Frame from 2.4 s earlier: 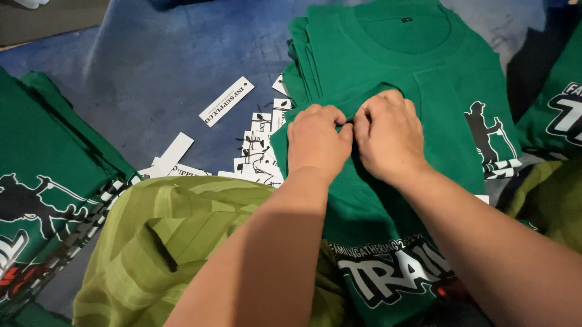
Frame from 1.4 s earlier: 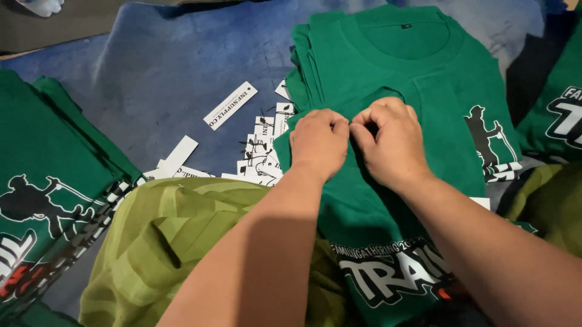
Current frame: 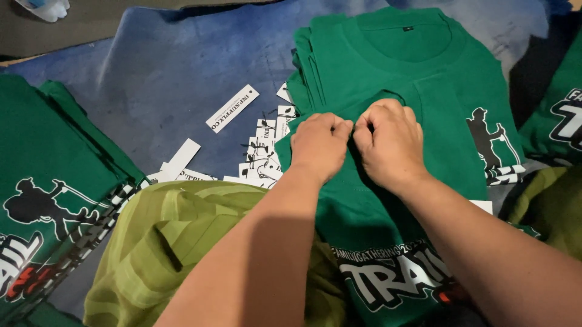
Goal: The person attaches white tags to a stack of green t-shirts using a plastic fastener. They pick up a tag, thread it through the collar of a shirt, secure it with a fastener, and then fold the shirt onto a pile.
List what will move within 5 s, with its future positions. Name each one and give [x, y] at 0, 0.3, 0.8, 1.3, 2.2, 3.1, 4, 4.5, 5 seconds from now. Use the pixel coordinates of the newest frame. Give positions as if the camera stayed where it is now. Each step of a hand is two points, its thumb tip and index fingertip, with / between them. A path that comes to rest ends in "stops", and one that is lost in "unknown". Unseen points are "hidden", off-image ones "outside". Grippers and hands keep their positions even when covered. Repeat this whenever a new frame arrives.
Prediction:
green printed t-shirt: [382, 220] [381, 220] [381, 222] [381, 221] [397, 224] [406, 229] [402, 244] [402, 232] [402, 235]
white hang tag: [483, 206] [483, 206] [483, 206] [483, 206] [483, 206] [418, 179] [379, 174] [383, 164] [387, 145]
left hand: [345, 123]/[343, 136] [343, 120]/[340, 136] [343, 124]/[344, 136] [332, 117]/[339, 123] [327, 180]/[334, 175] [319, 199]/[325, 204] [359, 216]/[361, 220] [349, 192]/[360, 155] [351, 196]/[357, 202]
right hand: [359, 125]/[364, 134] [357, 127]/[361, 132] [358, 124]/[362, 133] [360, 125]/[363, 132] [441, 138]/[434, 135] [407, 180]/[422, 180] [370, 172]/[368, 174] [386, 167]/[383, 152] [388, 155]/[396, 145]

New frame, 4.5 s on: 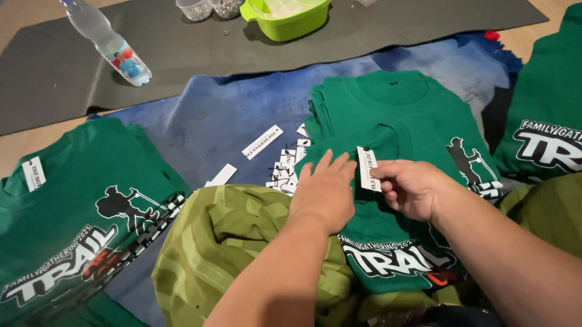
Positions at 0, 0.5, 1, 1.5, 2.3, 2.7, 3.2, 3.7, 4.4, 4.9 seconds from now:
green printed t-shirt: [387, 223] [390, 228] [385, 226] [386, 226] [393, 222] [388, 218] [386, 198] [328, 181] [128, 220] [97, 199]
white hang tag: [368, 169] [372, 156] [371, 162] [369, 166] [369, 163] [370, 163] [364, 144] [307, 128] [50, 185] [26, 173]
left hand: [342, 189]/[352, 164] [346, 196]/[352, 203] [351, 188]/[351, 190] [330, 187]/[337, 176] [310, 169]/[313, 136] [328, 155]/[324, 156] [333, 181]/[330, 177] [272, 152]/[271, 135] outside [81, 236]/[47, 218]
right hand: [375, 175]/[374, 166] [376, 167]/[383, 160] [382, 179]/[382, 173] [393, 179]/[390, 180] [421, 160]/[438, 161] [435, 165]/[444, 164] [429, 172]/[440, 161] [343, 137]/[350, 116] [78, 177]/[67, 159] [85, 235]/[79, 197]

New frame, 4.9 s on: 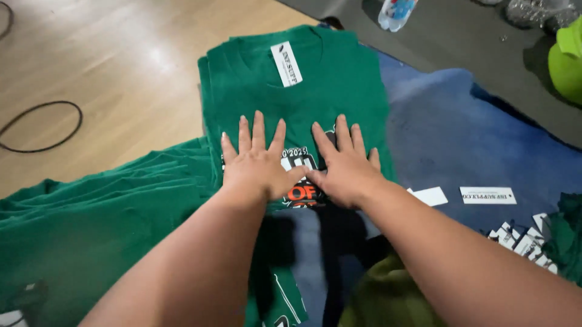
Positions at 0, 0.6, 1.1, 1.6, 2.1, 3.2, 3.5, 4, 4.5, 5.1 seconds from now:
green printed t-shirt: [293, 123] [291, 127] [348, 146] stops
white hang tag: hidden hidden hidden [576, 259] [541, 258] [567, 280] [568, 271] [547, 268] [542, 264] outside
left hand: [303, 168]/[278, 125] [301, 174]/[277, 142] [462, 204]/[438, 188] [562, 277]/[551, 276] [575, 283]/[566, 283] outside outside outside [546, 257]/[534, 249] outside
right hand: [309, 170]/[318, 127] [353, 203]/[364, 159] [513, 258]/[509, 241] outside [550, 306]/[562, 294] outside outside outside outside outside

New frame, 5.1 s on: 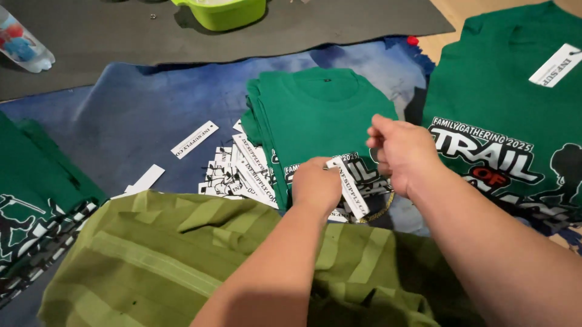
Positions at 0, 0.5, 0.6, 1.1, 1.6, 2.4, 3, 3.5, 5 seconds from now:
white hang tag: [349, 188] [389, 194] [384, 196] [379, 197] [386, 214] [397, 243] stops
stack of green t-shirts: [326, 136] [326, 136] [326, 136] [326, 136] [325, 135] [347, 200] [336, 199] [344, 195] [341, 197]
left hand: [335, 170]/[336, 165] [346, 197]/[355, 177] [345, 195]/[353, 177] [352, 192]/[357, 167] [338, 167]/[350, 160] [387, 211]/[371, 217] [331, 141]/[334, 138] [329, 136]/[332, 142] [330, 142]/[333, 142]
right hand: [378, 115]/[375, 131] [382, 134]/[374, 105] [375, 147]/[363, 130] [373, 153]/[369, 146] [377, 164]/[374, 156] [370, 158]/[369, 142] [353, 142]/[350, 143] [351, 141]/[349, 143] [349, 140]/[347, 139]

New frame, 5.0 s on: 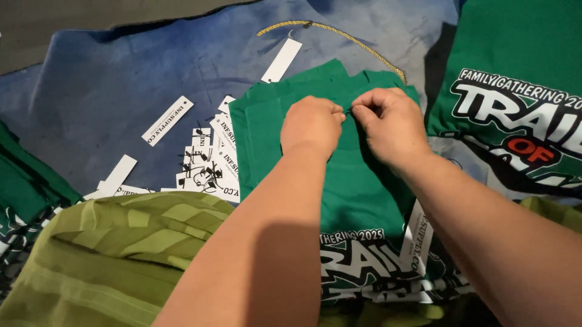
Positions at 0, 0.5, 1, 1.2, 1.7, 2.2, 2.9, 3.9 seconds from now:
stack of green t-shirts: [350, 182] [347, 185] [345, 186] [344, 187] [347, 187] [345, 188] stops
left hand: [334, 117]/[337, 116] [334, 115]/[339, 116] [333, 116]/[340, 120] [335, 118]/[340, 119] [335, 117]/[342, 121] [330, 119]/[337, 122] [318, 112]/[323, 108] [332, 123]/[333, 119]
right hand: [358, 113]/[355, 111] [362, 119]/[358, 116] [365, 121]/[361, 118] [363, 121]/[361, 118] [362, 120]/[359, 117] [357, 120]/[354, 117] [349, 123]/[345, 119] [358, 121]/[359, 125]

